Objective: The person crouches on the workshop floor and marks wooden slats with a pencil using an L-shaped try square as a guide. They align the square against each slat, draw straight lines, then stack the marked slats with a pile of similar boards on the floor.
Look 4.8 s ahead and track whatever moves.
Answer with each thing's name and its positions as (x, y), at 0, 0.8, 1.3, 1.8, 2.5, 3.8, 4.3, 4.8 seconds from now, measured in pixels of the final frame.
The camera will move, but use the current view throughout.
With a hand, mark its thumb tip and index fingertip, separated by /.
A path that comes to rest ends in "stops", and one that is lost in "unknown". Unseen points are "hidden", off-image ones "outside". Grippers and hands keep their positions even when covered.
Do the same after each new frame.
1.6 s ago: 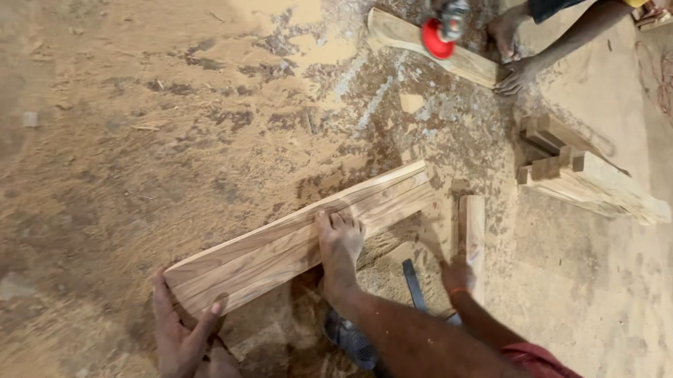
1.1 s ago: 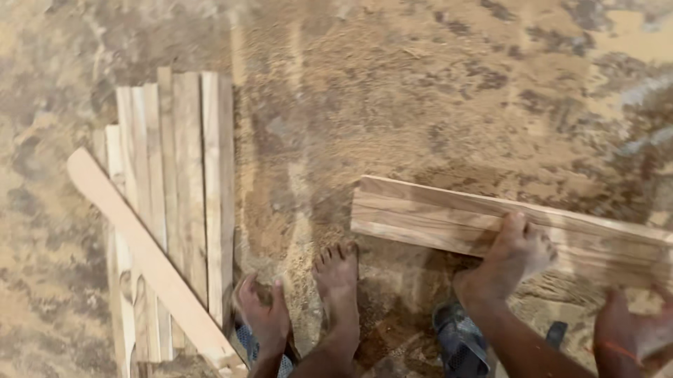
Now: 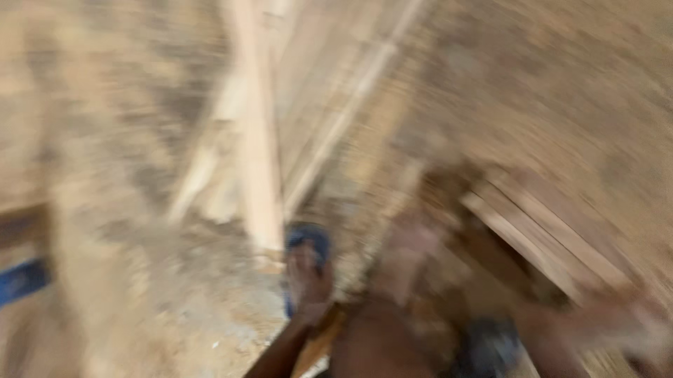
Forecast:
black L-shaped try square: outside outside outside outside outside (469, 191) stops
bundle of wooden slats on edge: (584, 268) (584, 268) (584, 268) (584, 268) (584, 268) (584, 268) (630, 281) (630, 280)
left hand: (331, 258)/(308, 235) (316, 276)/(301, 264) (323, 246)/(309, 238) (391, 247)/(386, 228) (525, 328)/(525, 299) (412, 202)/(417, 201) (412, 206)/(415, 207) (412, 202)/(413, 200)

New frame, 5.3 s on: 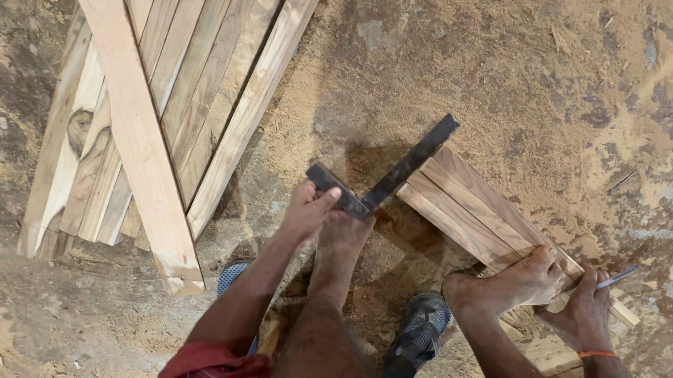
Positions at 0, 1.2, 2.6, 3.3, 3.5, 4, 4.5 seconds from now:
black L-shaped try square: (389, 184) (383, 176) (386, 185) (391, 187) (392, 185) (395, 184) (353, 194)
pale purple pencil: (610, 280) (614, 280) (610, 283) (612, 282) (613, 282) (615, 281) outside
bundle of wooden slats on edge: (509, 239) (506, 237) (509, 236) (511, 238) (512, 238) (511, 237) (478, 255)
left hand: (337, 194)/(337, 192) (338, 195)/(337, 191) (337, 197)/(336, 194) (341, 198)/(340, 197) (343, 199)/(340, 195) (344, 195)/(342, 193) (308, 208)/(313, 205)
right hand: (533, 306)/(593, 262) (535, 310)/(591, 263) (538, 312)/(588, 268) (535, 312)/(592, 265) (534, 311)/(593, 264) (535, 312)/(594, 263) (483, 298)/(529, 270)

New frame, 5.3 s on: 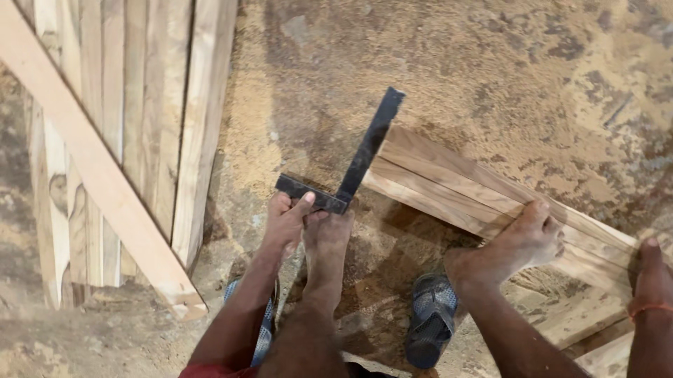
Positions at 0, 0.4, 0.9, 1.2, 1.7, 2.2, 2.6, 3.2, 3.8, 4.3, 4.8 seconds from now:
black L-shaped try square: (356, 171) (365, 168) (368, 166) (369, 164) (373, 160) (374, 159) (374, 160) (374, 160) (381, 142) stops
bundle of wooden slats on edge: (505, 213) (516, 208) (520, 207) (521, 206) (526, 204) (528, 202) (525, 203) (526, 204) (514, 205) stops
left hand: (313, 192)/(316, 196) (320, 190)/(318, 194) (321, 189)/(317, 192) (322, 190)/(322, 194) (326, 186)/(325, 187) (325, 186)/(324, 184) (326, 186)/(325, 185) (326, 186)/(324, 186) (335, 168)/(335, 168) (335, 163)/(333, 161) (335, 167)/(335, 167)
right hand: (459, 255)/(537, 214) (464, 247)/(540, 210) (471, 244)/(539, 217) (476, 247)/(543, 214) (503, 193)/(543, 214) (464, 222)/(548, 211) (459, 222)/(548, 207) (518, 190)/(547, 207) (501, 178)/(526, 213) (499, 183)/(535, 215) (498, 192)/(550, 216)

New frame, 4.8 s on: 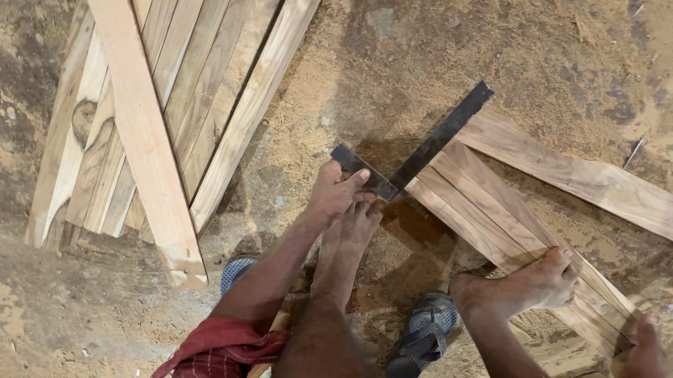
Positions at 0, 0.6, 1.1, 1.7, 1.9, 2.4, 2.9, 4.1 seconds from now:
black L-shaped try square: (415, 161) (413, 164) (416, 163) (422, 157) (406, 146) (418, 157) (412, 165) (415, 166)
right hand: (515, 233)/(554, 266) (527, 285)/(566, 266) (488, 247)/(549, 265) (474, 262)/(564, 263) (476, 267)/(564, 265) (505, 243)/(565, 268) (539, 240)/(572, 258) (551, 248)/(581, 270)

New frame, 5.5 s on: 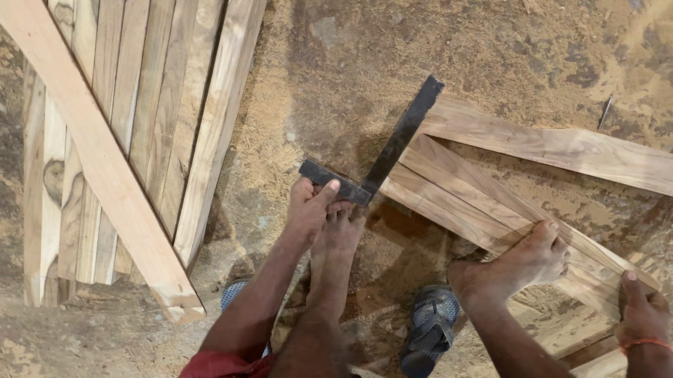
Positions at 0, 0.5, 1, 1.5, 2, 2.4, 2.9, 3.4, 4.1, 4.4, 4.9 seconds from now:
black L-shaped try square: (385, 163) (405, 198) (405, 191) (403, 192) (399, 191) (397, 192) (396, 191) (397, 193) (404, 192) stops
pale purple pencil: hidden hidden hidden hidden hidden hidden hidden hidden (486, 207) (471, 200) (471, 200)
bundle of wooden slats on edge: (515, 228) (525, 241) (520, 240) (526, 242) stops
left hand: (333, 181)/(330, 182) (351, 215)/(352, 215) (359, 203)/(354, 199) (356, 204)/(351, 201) (353, 206)/(349, 204) (352, 207)/(348, 204) (349, 208)/(344, 204) (352, 207)/(348, 202) (359, 206)/(353, 199) stops
right hand: (472, 262)/(541, 229) (457, 264)/(537, 242) (452, 267)/(528, 236) (448, 273)/(529, 238) (449, 270)/(529, 237) (468, 252)/(522, 242) (540, 243)/(536, 244) (560, 241)/(555, 234) (483, 206)/(485, 203) (464, 202)/(471, 197) (462, 200)/(470, 196)

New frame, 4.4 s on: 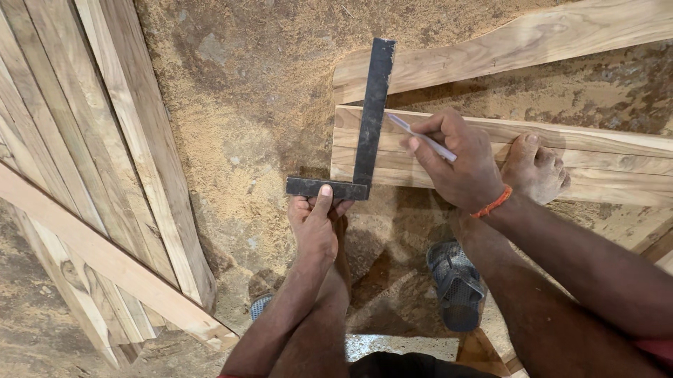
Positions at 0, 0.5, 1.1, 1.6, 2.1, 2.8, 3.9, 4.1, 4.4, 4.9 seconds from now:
pale purple pencil: (422, 138) (419, 137) (408, 178) (417, 136) (408, 182) (417, 133) (430, 152) (420, 137) (415, 137) (404, 235)
right hand: (413, 143)/(422, 134) (409, 142)/(418, 133) (403, 177)/(409, 176) (408, 138)/(416, 134) (401, 185)/(405, 184) (411, 135)/(417, 129) (424, 154)/(429, 153) (415, 138)/(422, 133) (408, 138)/(416, 136) (396, 240)/(395, 237)

